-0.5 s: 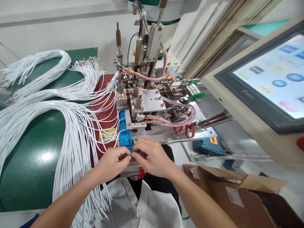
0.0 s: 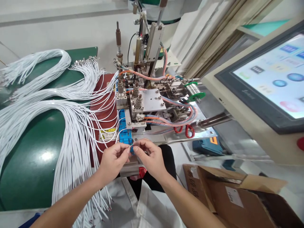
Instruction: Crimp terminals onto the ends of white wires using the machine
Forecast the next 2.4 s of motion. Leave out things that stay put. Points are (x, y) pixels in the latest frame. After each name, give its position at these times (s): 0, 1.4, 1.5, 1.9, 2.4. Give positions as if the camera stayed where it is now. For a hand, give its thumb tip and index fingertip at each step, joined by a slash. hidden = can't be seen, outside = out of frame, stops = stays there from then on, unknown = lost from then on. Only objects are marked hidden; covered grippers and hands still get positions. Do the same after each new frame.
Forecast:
left hand: (129, 149)/(131, 151) (120, 143)/(125, 144) stops
right hand: (135, 147)/(133, 147) (136, 142)/(136, 145) (135, 142)/(136, 146) (136, 142)/(137, 146) (134, 137)/(137, 145)

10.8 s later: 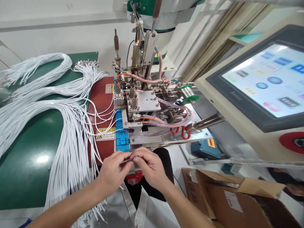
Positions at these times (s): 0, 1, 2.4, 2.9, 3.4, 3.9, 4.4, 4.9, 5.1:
white cable: (98, 157) (93, 154) (94, 154) (96, 149) (96, 148) (95, 143) (94, 144) (94, 143) (94, 141)
left hand: (130, 160)/(133, 156) (126, 153)/(128, 156) (124, 153)/(126, 157) (124, 151)/(124, 153) (125, 150)/(127, 149) (117, 144)/(123, 142) (116, 143)/(120, 144) stops
right hand: (136, 157)/(131, 160) (132, 152)/(130, 154) (130, 151)/(130, 155) (128, 151)/(130, 159) (130, 147)/(130, 152) (133, 140)/(132, 145) (131, 140)/(133, 145) (134, 137)/(134, 143) (131, 136)/(134, 145)

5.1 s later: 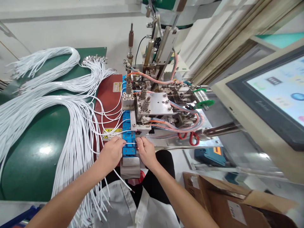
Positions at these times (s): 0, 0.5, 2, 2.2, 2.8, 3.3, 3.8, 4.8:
white cable: (101, 142) (109, 146) stops
left hand: (123, 143)/(127, 144) (122, 149)/(127, 141) (134, 154)/(138, 149) (135, 152)/(139, 153) (135, 153)/(137, 153) (135, 151)/(136, 154) (134, 152)/(137, 153) (132, 150)/(135, 145)
right hand: (138, 138)/(140, 148) (153, 136)/(149, 143) (145, 149)/(140, 150) (141, 150)/(140, 150) (139, 149)/(139, 153) (139, 150)/(138, 154) (140, 150)/(140, 154) (139, 148)/(138, 151)

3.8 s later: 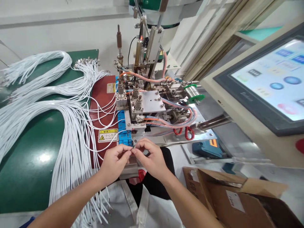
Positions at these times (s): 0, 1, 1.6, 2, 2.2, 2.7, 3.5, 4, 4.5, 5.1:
white cable: (100, 158) (100, 157) (96, 152) (95, 151) (95, 152) (95, 152) (107, 147) stops
left hand: (130, 152)/(133, 153) (128, 150)/(131, 145) (123, 149)/(125, 149) (120, 144)/(124, 146) (119, 143)/(124, 146) (118, 147)/(122, 147) (121, 179)/(121, 182) (135, 152)/(138, 146) (133, 149)/(139, 149) (129, 149)/(132, 148)
right hand: (135, 149)/(136, 153) (134, 147)/(134, 150) (136, 142)/(135, 146) (134, 142)/(135, 147) (135, 141)/(136, 147) (136, 137)/(138, 147) (149, 141)/(145, 152) (140, 148)/(139, 148) (142, 147)/(136, 144) (138, 146)/(136, 148)

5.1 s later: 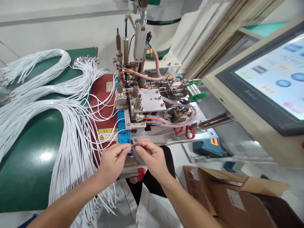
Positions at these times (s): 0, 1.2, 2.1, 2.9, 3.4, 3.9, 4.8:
white cable: (97, 158) (97, 159) (97, 158) (96, 151) (95, 149) (106, 146) (106, 146)
left hand: (129, 149)/(132, 147) (127, 151)/(132, 151) (127, 150)/(129, 145) (119, 143)/(124, 144) (119, 146)/(123, 145) (111, 181)/(110, 185) (73, 106)/(76, 102)
right hand: (137, 146)/(135, 148) (134, 147)/(135, 153) (135, 146)/(134, 150) (136, 140)/(135, 145) (136, 136)/(139, 145) (153, 135)/(149, 145) (160, 138)/(161, 142)

